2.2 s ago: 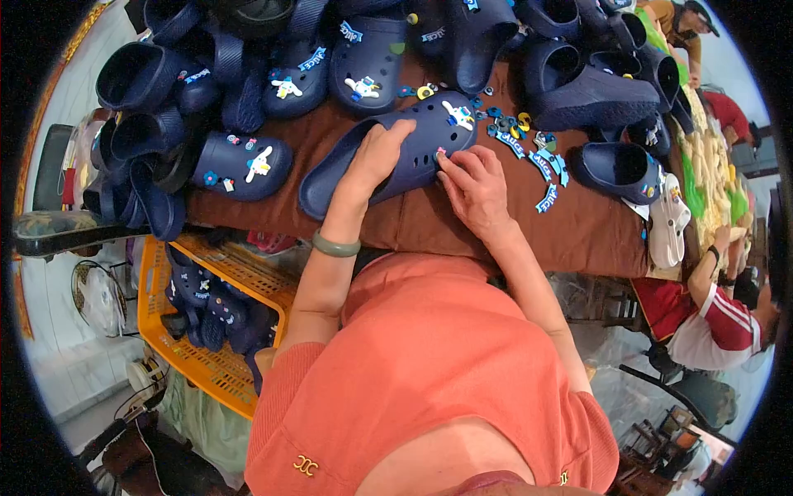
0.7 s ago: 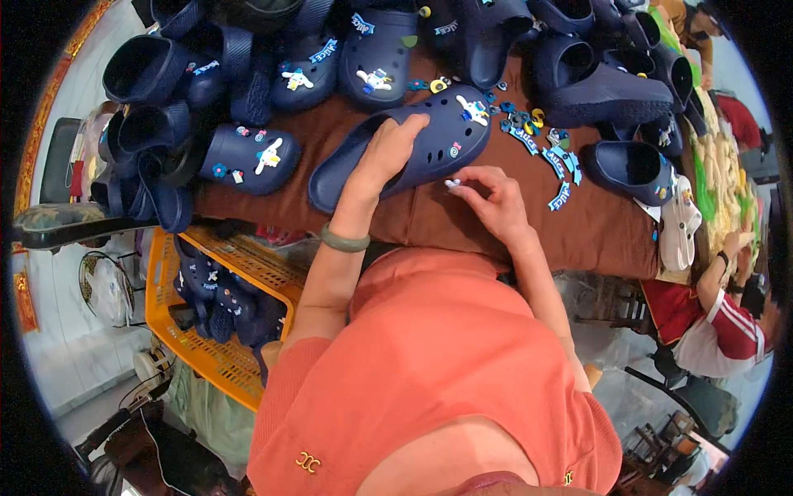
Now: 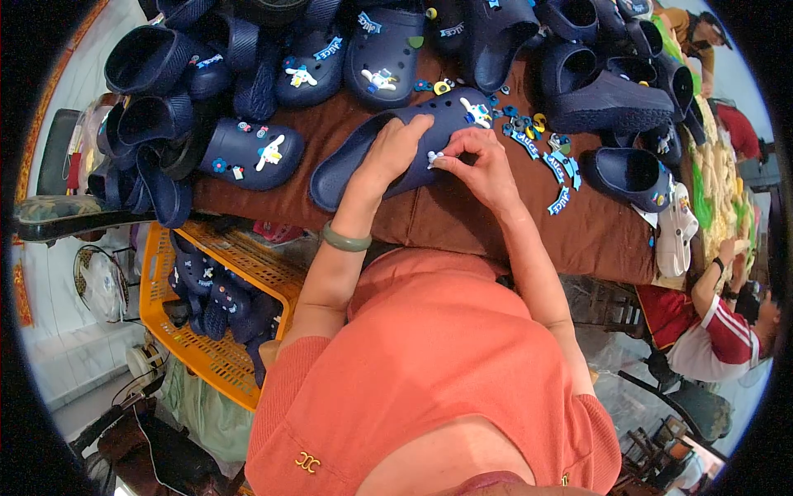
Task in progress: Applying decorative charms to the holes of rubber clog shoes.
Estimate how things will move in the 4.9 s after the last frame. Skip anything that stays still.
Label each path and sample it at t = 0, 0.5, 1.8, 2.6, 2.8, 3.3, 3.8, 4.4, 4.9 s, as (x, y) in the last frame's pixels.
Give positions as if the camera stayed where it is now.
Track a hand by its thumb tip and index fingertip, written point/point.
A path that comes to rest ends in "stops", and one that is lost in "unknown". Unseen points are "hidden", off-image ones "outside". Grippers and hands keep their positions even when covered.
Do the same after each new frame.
left hand: (425, 127)/(430, 126) (418, 126)/(421, 119) (424, 117)/(403, 141) (416, 134)/(423, 121) (415, 131)/(423, 121) (424, 129)/(425, 121) (421, 130)/(428, 119) (414, 133)/(421, 123) (417, 129)/(422, 124)
right hand: (437, 162)/(447, 154) (431, 159)/(444, 153) (428, 151)/(430, 145) (424, 167)/(435, 157) (426, 165)/(434, 151) (430, 172)/(437, 158) (429, 172)/(436, 157) (425, 168)/(432, 149) (427, 172)/(436, 165)

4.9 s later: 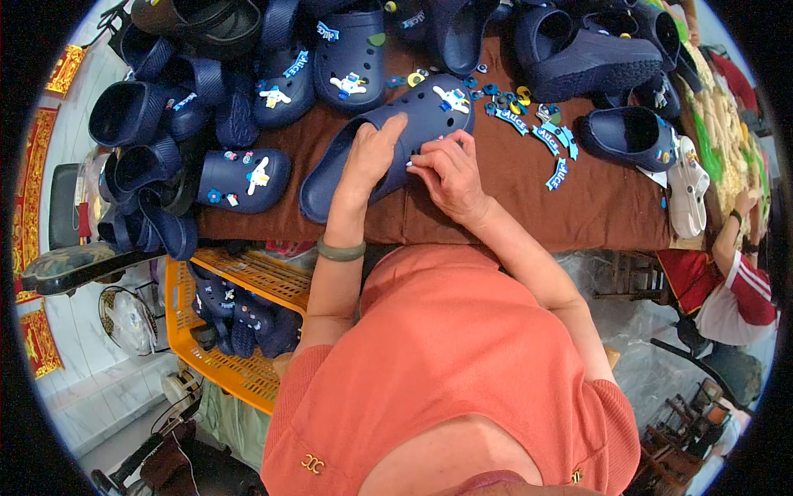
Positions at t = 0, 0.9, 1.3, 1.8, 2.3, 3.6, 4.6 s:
navy clog with charms: (384, 144) (385, 144) (385, 143) (385, 146) (385, 145) (387, 148) (423, 173)
small pale bunny charm: (410, 164) (415, 166) (402, 153) (433, 134) (416, 153) (416, 164) (443, 199)
left hand: (396, 127)/(402, 120) (393, 125)/(404, 120) (397, 135)/(405, 121) (396, 115)/(398, 120) (398, 115)/(398, 113) (416, 136)/(419, 132) (452, 168)/(451, 170)
right hand: (412, 168)/(419, 160) (414, 173)/(425, 169) (402, 160)/(410, 151) (437, 136)/(440, 132) (421, 154)/(423, 152) (437, 144)/(445, 138) (500, 95)/(499, 86)

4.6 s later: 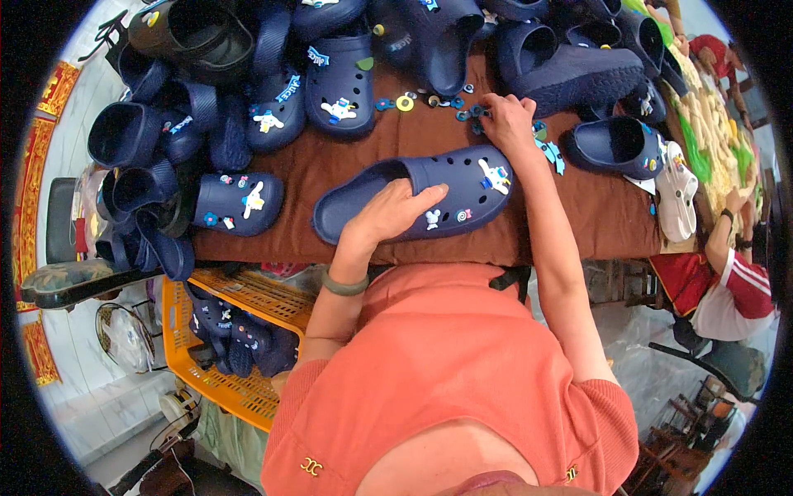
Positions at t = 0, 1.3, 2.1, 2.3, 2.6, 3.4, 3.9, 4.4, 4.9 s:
round yellow charm: hidden hidden (505, 128) (510, 123) (463, 142) (435, 153) (432, 152) (432, 162) (434, 156)
right hand: (487, 113)/(485, 104) (477, 175)/(467, 156) (509, 134)/(510, 121) (512, 130)/(514, 121) (473, 145)/(472, 136) (454, 161)/(442, 149) (438, 155)/(442, 150) (442, 164)/(443, 163) (439, 161)/(438, 152)

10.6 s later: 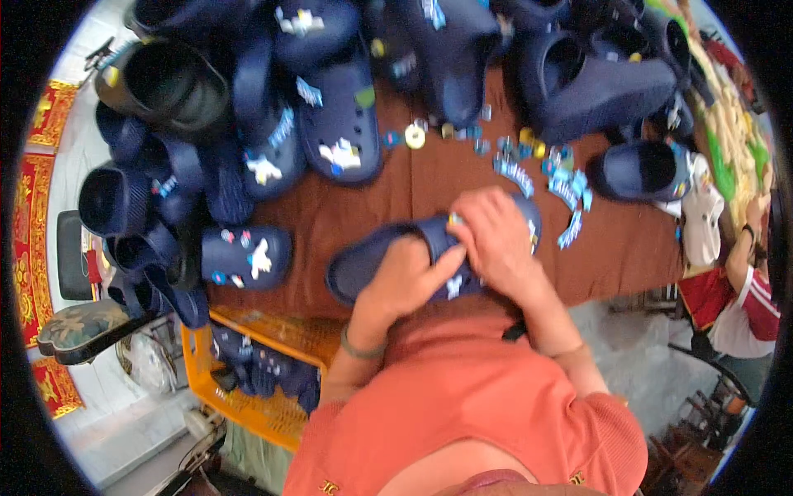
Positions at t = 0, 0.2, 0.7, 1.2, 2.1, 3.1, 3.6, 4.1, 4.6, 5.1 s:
navy clog with charms: (431, 257) (432, 262) (432, 248) (431, 246) (569, 14) (568, 45) stops
navy clog with charms: (641, 171) (641, 171) (641, 171) (641, 171) (641, 171) (511, 129) (424, 226) (423, 234) (429, 241) (428, 241)
small pale bunny charm: (454, 286) (451, 291) (443, 275) (434, 265) hidden hidden hidden hidden hidden hidden
white cartoon dog charm: hidden hidden (688, 171) (688, 171) (688, 171) (564, 59) hidden hidden hidden hidden
blue flower charm: hidden hidden (673, 151) (673, 151) (673, 151) (490, 76) (444, 181) (458, 189) (469, 201) hidden
small pale pink charm: hidden hidden hidden hidden hidden (517, 116) (428, 195) (440, 200) (450, 206) (450, 206)
round yellow charm: (680, 192) (680, 192) (680, 192) (680, 192) (680, 192) (566, 135) (471, 234) (480, 245) (482, 256) (483, 256)
left hand: (460, 252)/(451, 252) (456, 258)/(449, 253) (447, 241)/(438, 239) (434, 226)/(427, 233) (588, 26)/outside (578, 187)/(582, 158) (451, 225)/(458, 207) (458, 230)/(468, 215) (457, 243)/(463, 234) (461, 249)/(462, 241)
right hand: (453, 228)/(461, 211) (449, 235)/(457, 219) (443, 223)/(453, 211) (437, 217)/(448, 208) (577, 190)/(600, 180) (509, 248)/(576, 219) (474, 193)/(484, 187) (480, 200)/(505, 216) (467, 220)/(460, 202) (455, 188)/(450, 184)

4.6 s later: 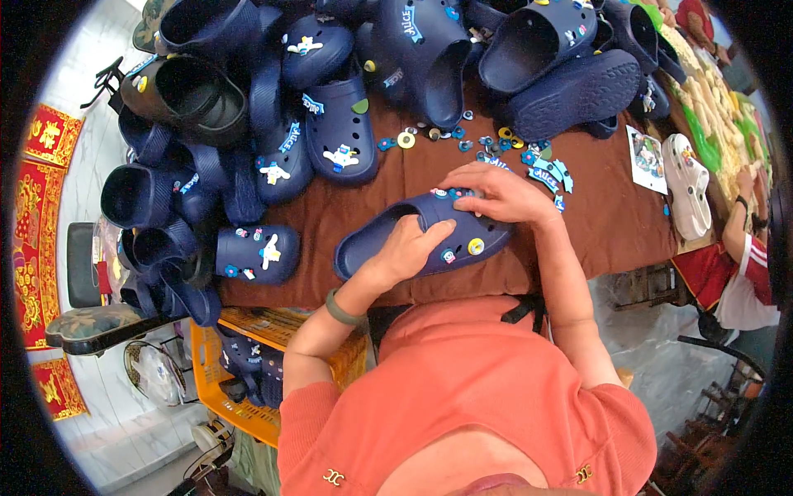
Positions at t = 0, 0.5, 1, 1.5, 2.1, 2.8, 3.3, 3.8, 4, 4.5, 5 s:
navy clog with charms: (426, 236) (425, 236) (426, 228) (426, 227) (424, 215) (415, 206) (417, 208) (414, 209) (416, 206) (414, 203) (412, 201)
round yellow charm: (476, 246) (476, 245) (476, 241) (476, 245) (471, 224) (461, 195) (467, 202) (466, 219) (488, 201) (439, 249) (439, 249)
left hand: (447, 225)/(453, 220) (450, 229)/(453, 225) (445, 226)/(450, 221) (448, 229)/(451, 226) (438, 200)/(443, 215) (423, 189)/(440, 188) (424, 190)/(440, 185) (422, 190)/(431, 184) (426, 181)/(440, 181) (430, 189)/(442, 179) (431, 190)/(440, 174)
right hand: (454, 203)/(447, 190) (442, 177)/(438, 176) (429, 185)/(438, 178) (440, 194)/(448, 188) (493, 168)/(499, 153) (450, 204)/(451, 162) (458, 211)/(468, 191) (459, 220)/(465, 210) (465, 209)/(474, 187) (429, 236)/(431, 166) (435, 212)/(432, 169)

